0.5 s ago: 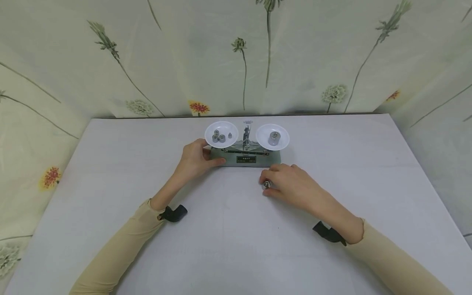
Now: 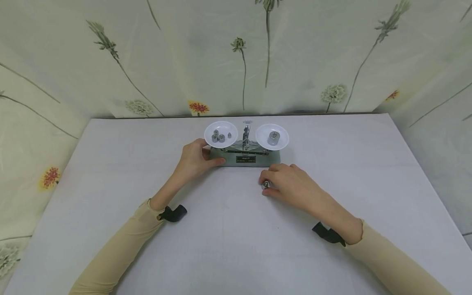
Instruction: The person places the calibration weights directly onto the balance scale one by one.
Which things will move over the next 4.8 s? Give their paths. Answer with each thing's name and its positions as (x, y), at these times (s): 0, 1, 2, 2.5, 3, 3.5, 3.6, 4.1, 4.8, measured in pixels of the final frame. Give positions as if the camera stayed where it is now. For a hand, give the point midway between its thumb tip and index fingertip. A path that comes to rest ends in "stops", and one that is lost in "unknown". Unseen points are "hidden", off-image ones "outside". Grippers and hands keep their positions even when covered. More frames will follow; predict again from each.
small metal calibration weight: (266, 184) (267, 178) (281, 161) (283, 149) (281, 144) (278, 142) stops
right hand: (272, 189) (272, 183) (285, 165) (286, 154) (283, 150) (280, 148) (280, 147) (280, 146) (280, 144)

